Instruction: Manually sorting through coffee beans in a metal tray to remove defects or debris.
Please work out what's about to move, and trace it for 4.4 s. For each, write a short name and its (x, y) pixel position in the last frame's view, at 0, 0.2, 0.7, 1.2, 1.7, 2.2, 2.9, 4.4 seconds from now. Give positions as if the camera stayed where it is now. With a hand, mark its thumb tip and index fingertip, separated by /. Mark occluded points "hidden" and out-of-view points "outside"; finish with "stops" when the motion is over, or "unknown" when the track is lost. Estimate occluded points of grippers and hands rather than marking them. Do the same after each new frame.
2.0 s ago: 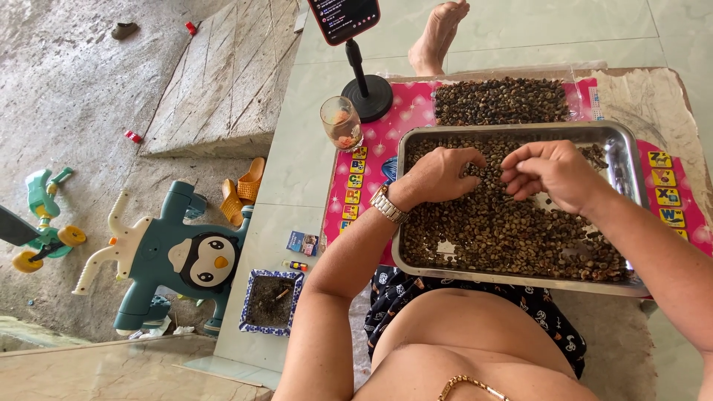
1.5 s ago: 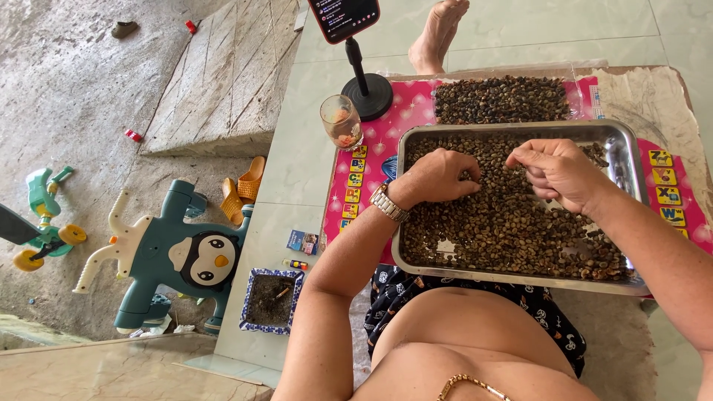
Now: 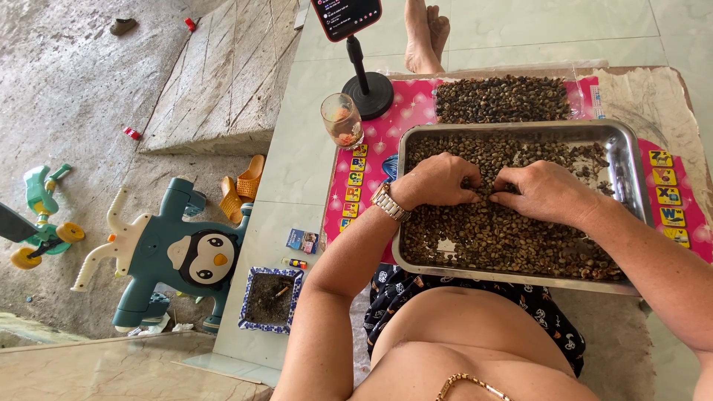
left hand: (470, 199)/(474, 186) (471, 199)/(474, 187) (471, 199)/(473, 187) (467, 204)/(474, 190) (466, 204)/(470, 191) (466, 195)/(466, 197) (463, 191)/(466, 195) (468, 196)/(458, 190)
right hand: (498, 199)/(504, 190) (499, 200)/(504, 191) (498, 198)/(504, 190) (502, 208)/(499, 196) (500, 196)/(505, 191) (507, 166)/(513, 182) (497, 206)/(499, 188) (500, 192)/(500, 189)

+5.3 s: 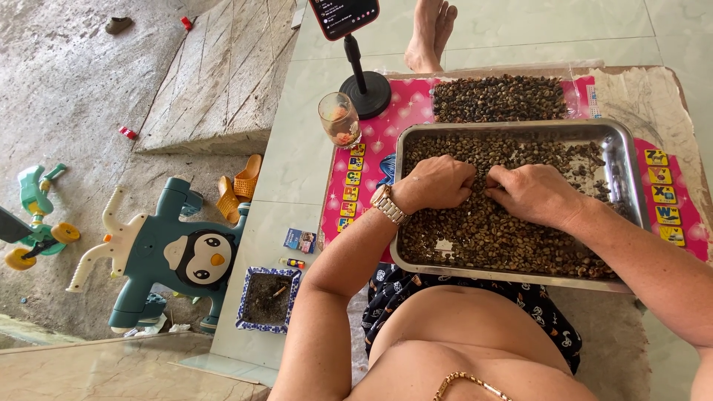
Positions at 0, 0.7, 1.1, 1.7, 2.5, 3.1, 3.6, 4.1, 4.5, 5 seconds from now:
left hand: (462, 187)/(455, 187) (463, 189)/(455, 187) (460, 189)/(456, 188) (461, 186)/(456, 188) (466, 186)/(461, 186) (472, 201)/(466, 190) (475, 205)/(468, 192) (472, 213)/(470, 198) (471, 208)/(467, 205) (470, 206)/(461, 203)
right hand: (493, 192)/(498, 186) (491, 194)/(497, 184) (494, 197)/(496, 187) (493, 198)/(496, 188) (491, 203)/(495, 199) (496, 189)/(497, 187) (495, 185)/(499, 186) (494, 179)/(507, 185) stops

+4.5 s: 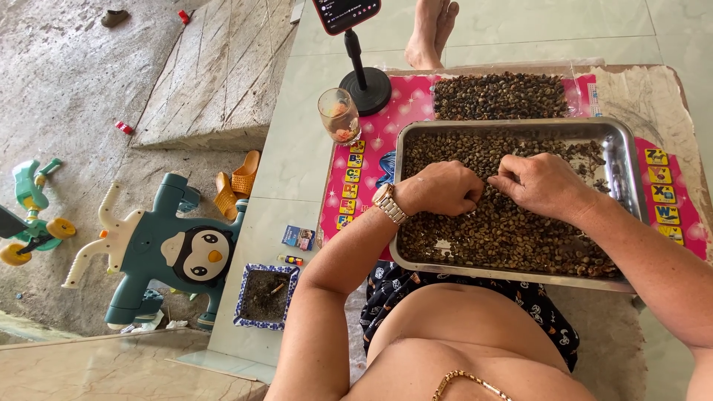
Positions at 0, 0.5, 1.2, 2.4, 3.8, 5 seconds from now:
left hand: (471, 207)/(468, 204) (470, 204)/(461, 201) (472, 199)/(461, 199) (464, 194)/(463, 193) (468, 201)/(459, 190) (469, 175)/(466, 160)
right hand: (492, 176)/(511, 184) (491, 177)/(512, 184) (492, 178)/(514, 185) (499, 211)/(501, 204) (502, 193)/(499, 186) (523, 159)/(515, 155)

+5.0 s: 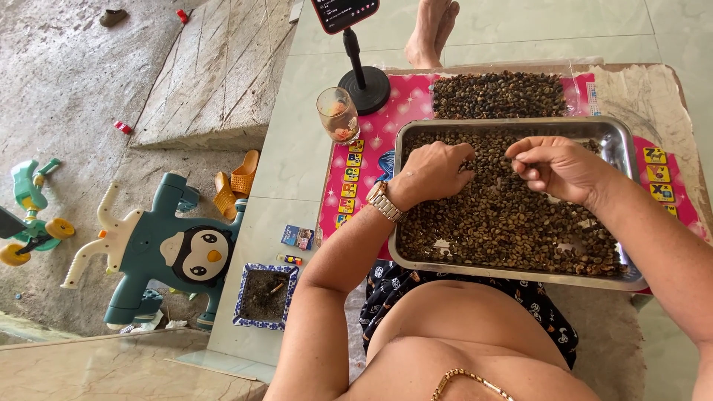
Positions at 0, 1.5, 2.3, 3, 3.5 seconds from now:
left hand: (468, 173)/(465, 158) (459, 177)/(454, 178) (487, 100)/(471, 117) (696, 111)/(647, 108) (705, 163)/(679, 169)
right hand: (521, 157)/(513, 153) (486, 199)/(488, 193) (540, 73)/(524, 107) (377, 348)/(370, 357) (370, 375)/(353, 383)

